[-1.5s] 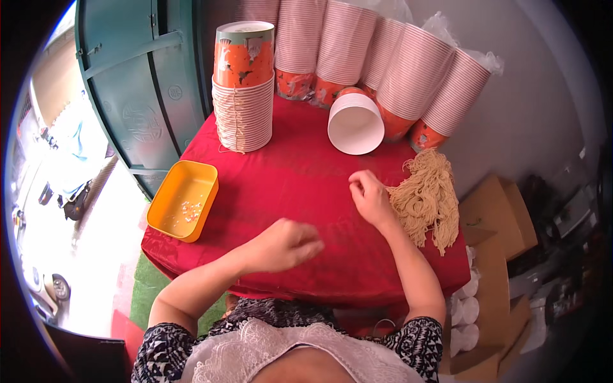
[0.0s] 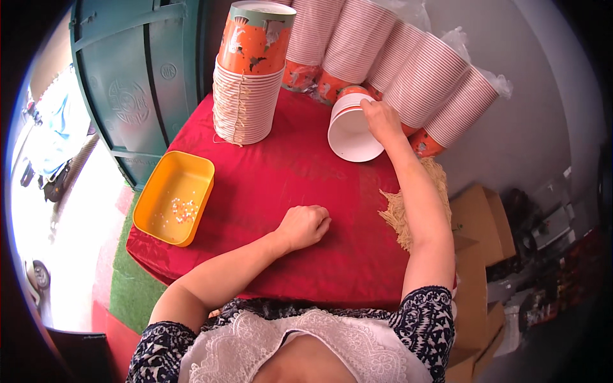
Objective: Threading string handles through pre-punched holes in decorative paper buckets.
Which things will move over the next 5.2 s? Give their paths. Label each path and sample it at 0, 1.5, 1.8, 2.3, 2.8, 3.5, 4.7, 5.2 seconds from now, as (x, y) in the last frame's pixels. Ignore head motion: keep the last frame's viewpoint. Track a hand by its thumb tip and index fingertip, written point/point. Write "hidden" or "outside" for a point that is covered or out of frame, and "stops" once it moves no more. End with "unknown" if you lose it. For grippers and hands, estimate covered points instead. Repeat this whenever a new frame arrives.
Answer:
orange paper bucket: (355, 132) (314, 178) (312, 188) (314, 167) (318, 169) (319, 177) (306, 194) (309, 193)
left hand: (327, 221)/(323, 219) (299, 178)/(290, 146) (285, 151)/(270, 135) (319, 201)/(321, 195) (319, 207)/(320, 197) (330, 211)/(332, 205) (207, 189)/(202, 186) (200, 178)/(186, 183)
right hand: (371, 111)/(368, 108) (353, 210)/(353, 202) (345, 196)/(348, 195) (334, 198)/(335, 194) (329, 204)/(329, 204) (338, 209)/(338, 209) (325, 212)/(326, 211) (387, 221)/(386, 214)

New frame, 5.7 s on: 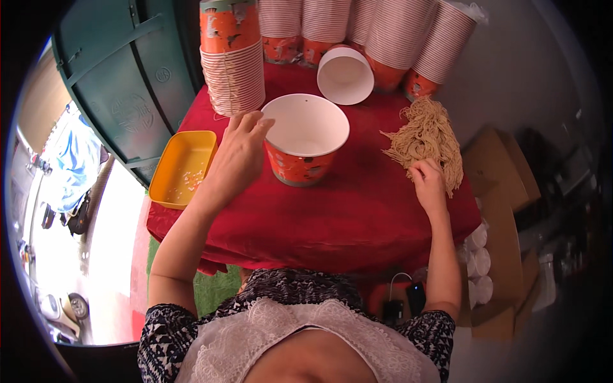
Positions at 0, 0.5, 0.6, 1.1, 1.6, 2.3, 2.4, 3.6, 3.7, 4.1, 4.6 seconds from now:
orange paper bucket: (304, 139) (283, 138) (279, 137) stops
left hand: (261, 144)/(268, 122) (255, 157)/(261, 150) (253, 159)/(256, 151) (262, 176)/(266, 144) (262, 177)/(265, 137) (260, 179)/(262, 150) unknown
right hand: (413, 169)/(412, 167) (402, 158)/(403, 155) (400, 158)/(402, 156) (413, 154)/(410, 157) (400, 161)/(399, 159) (399, 153)/(396, 144) (396, 154)/(394, 146) (415, 170)/(411, 161) (404, 169)/(401, 162) (411, 140)/(408, 142) (399, 147)/(400, 145)

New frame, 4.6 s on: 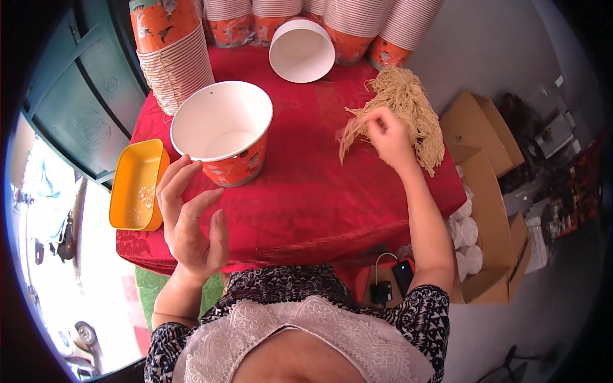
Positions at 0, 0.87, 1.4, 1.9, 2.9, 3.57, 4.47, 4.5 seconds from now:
single beige string: hidden hidden (360, 178) (358, 173) (300, 175) (307, 176) (312, 173) (312, 174)
left hand: (213, 209)/(216, 193) (218, 206)/(225, 195) (221, 198)/(230, 191) (177, 170)/(185, 165) (241, 211)/(238, 205) (212, 170)/(210, 155) (221, 165)/(220, 157) (221, 164)/(220, 157)
right hand: (367, 124)/(368, 122) (375, 172)/(375, 169) (366, 176)/(364, 172) (354, 172)/(356, 170) (266, 206)/(265, 191) (265, 190)/(269, 198) (266, 182)/(275, 188) (266, 182)/(275, 188)

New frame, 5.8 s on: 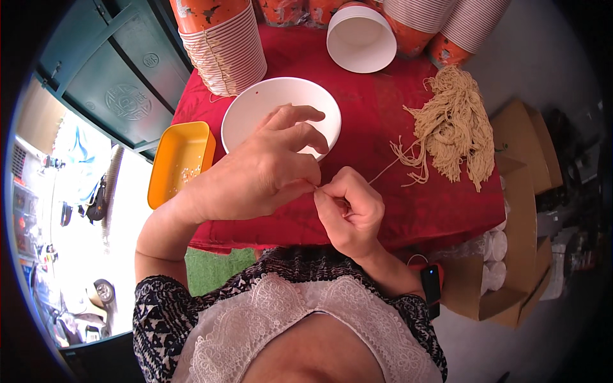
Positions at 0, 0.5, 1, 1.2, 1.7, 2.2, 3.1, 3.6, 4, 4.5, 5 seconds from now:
single beige string: (368, 184) (361, 189) (367, 184) (366, 182) (368, 180) (368, 178) (383, 170) (367, 157) (334, 145) (328, 146) (326, 148)
left hand: (305, 190)/(315, 181) (302, 191)/(296, 188) (292, 146)/(291, 144) (292, 146)/(291, 144) (293, 153)/(299, 145) (303, 164)/(308, 160) (319, 165)/(309, 171) (319, 167)/(319, 163) (316, 163)/(316, 160) (314, 159)/(312, 156) (311, 161)/(307, 158)
right hand: (318, 189)/(325, 201) (312, 194)/(320, 204) (321, 186)/(330, 196) (320, 182)/(330, 193) (318, 179)/(329, 190) (315, 170)/(321, 177) (338, 173)/(337, 162) (351, 167)/(340, 172) (335, 163)/(335, 145) (329, 161)/(334, 156) (328, 155)/(331, 152)

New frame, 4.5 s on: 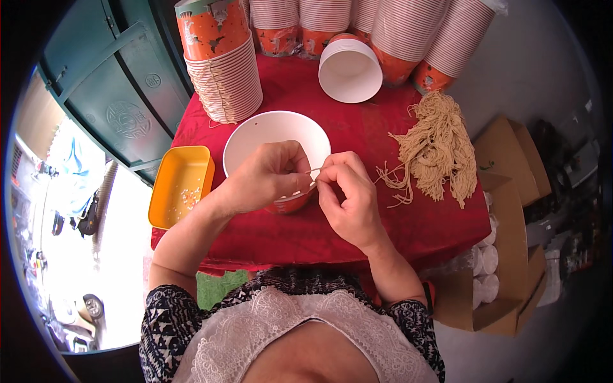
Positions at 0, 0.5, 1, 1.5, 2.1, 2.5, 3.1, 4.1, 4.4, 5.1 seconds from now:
single beige string: (319, 171) (317, 173) (312, 174) (311, 173) (318, 173) (311, 198) (324, 189) (317, 187) (312, 185) (328, 194)
left hand: (306, 183)/(305, 180) (304, 185)/(301, 182) (300, 179)/(303, 173) (298, 183)/(295, 176) (296, 179)/(294, 177) (289, 170)/(287, 171) (291, 191)/(290, 186) (295, 181)/(293, 175) (293, 185)/(294, 179) (287, 179)/(287, 180)
right hand: (320, 184)/(324, 180) (319, 180)/(322, 176) (316, 177)/(310, 165) (313, 179)/(302, 162) (312, 183)/(318, 181) (311, 201)/(313, 200) (313, 183)/(316, 182) (305, 187)/(308, 186) (308, 183)/(307, 186) (333, 196)/(333, 192)

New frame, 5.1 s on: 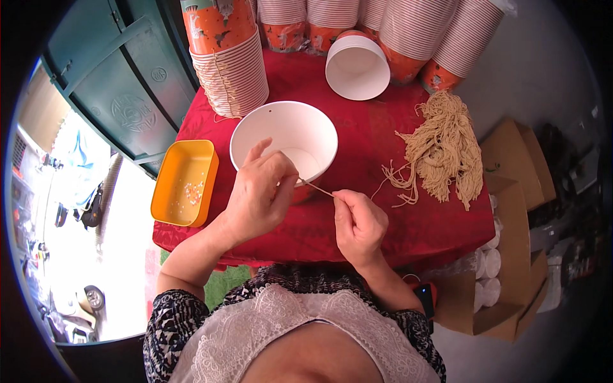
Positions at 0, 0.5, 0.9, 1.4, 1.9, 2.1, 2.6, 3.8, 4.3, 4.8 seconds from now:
single beige string: (331, 194) (322, 210) stops
red tablecloth: (339, 170) (339, 170) (339, 170) (290, 218) (274, 231) (271, 221) (264, 214) (273, 216) (271, 216) (285, 211)
left hand: (290, 178)/(289, 179) (282, 184)/(277, 161) (266, 289)/(257, 297) (255, 246)/(262, 238) (223, 259)/(226, 242) (223, 258)/(212, 233) (200, 252)/(196, 225) (194, 244)/(199, 223) (196, 240)/(203, 221) (221, 284)/(226, 275)
right hand: (336, 196)/(336, 193) (325, 208)/(328, 183) (303, 300)/(299, 291) (297, 276)/(293, 251) (289, 260)/(294, 250) (296, 226)/(296, 217) (295, 215)/(296, 207) (309, 206)/(308, 203) (309, 208)/(306, 202) (310, 229)/(306, 218)

